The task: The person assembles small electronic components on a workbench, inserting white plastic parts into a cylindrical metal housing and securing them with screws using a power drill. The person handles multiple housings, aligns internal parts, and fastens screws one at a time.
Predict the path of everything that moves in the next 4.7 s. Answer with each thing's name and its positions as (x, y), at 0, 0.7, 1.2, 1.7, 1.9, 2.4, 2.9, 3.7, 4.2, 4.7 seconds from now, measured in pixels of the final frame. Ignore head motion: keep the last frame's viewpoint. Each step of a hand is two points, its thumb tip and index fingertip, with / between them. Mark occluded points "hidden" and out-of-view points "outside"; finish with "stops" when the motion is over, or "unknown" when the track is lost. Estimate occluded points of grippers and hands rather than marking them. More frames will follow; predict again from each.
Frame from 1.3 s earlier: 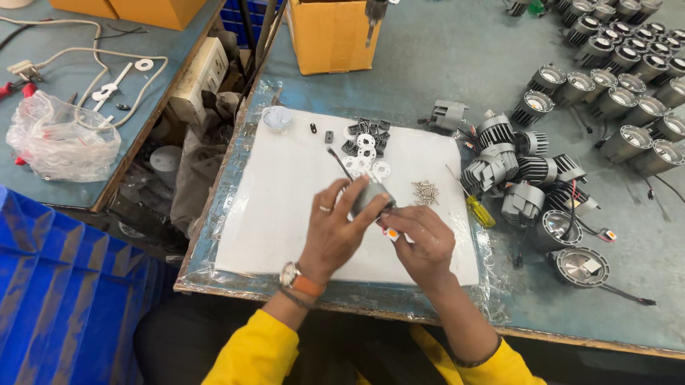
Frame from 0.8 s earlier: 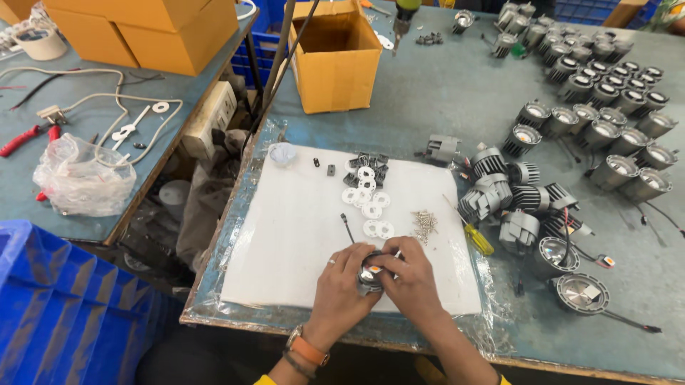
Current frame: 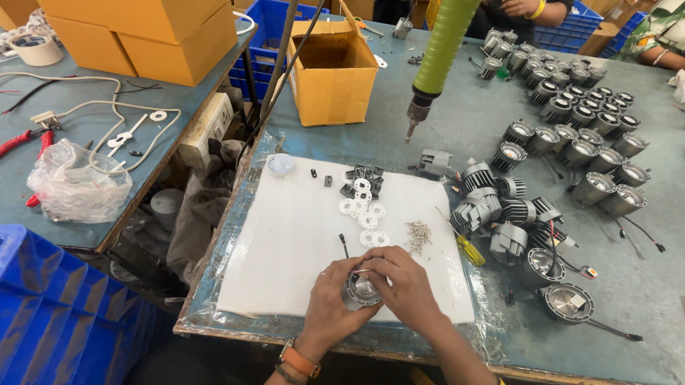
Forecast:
white plastic holder ring: (377, 211) (377, 211) (377, 211) (377, 211) (377, 211) (377, 211) (378, 214) (369, 245) (381, 255) (384, 259)
left hand: (378, 303)/(361, 259) (378, 303)/(359, 258) (363, 273)/(361, 261) (365, 286)/(359, 289) (365, 287)/(360, 287) (367, 281)/(360, 285) (363, 283)/(359, 282) (357, 268)/(354, 262) (364, 271)/(358, 271) (370, 276)/(362, 276)
right hand: (365, 277)/(366, 269) (374, 261)/(371, 258) (375, 264)/(374, 264) (373, 292)/(376, 291) (379, 290)/(379, 288) (390, 211)/(391, 205) (384, 216)/(388, 209) (369, 253)/(364, 246) (373, 264)/(364, 260) (371, 269)/(363, 264)

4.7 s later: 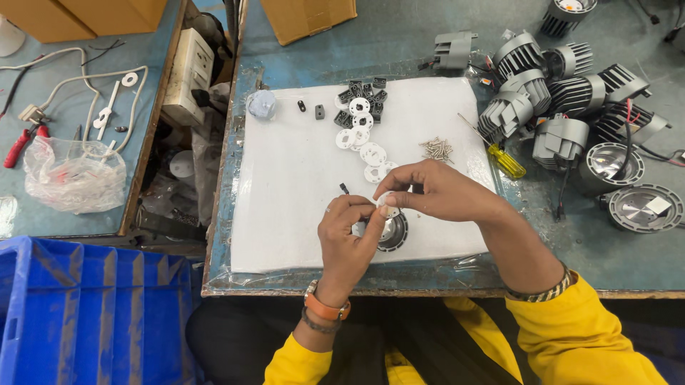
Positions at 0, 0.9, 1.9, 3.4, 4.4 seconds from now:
white plastic holder ring: (387, 203) (394, 206) (397, 216) (386, 218) (378, 213)
left hand: (385, 212)/(377, 213) (385, 222)/(385, 213) (382, 216)/(380, 210) (375, 212)/(373, 208) (371, 211)/(373, 212)

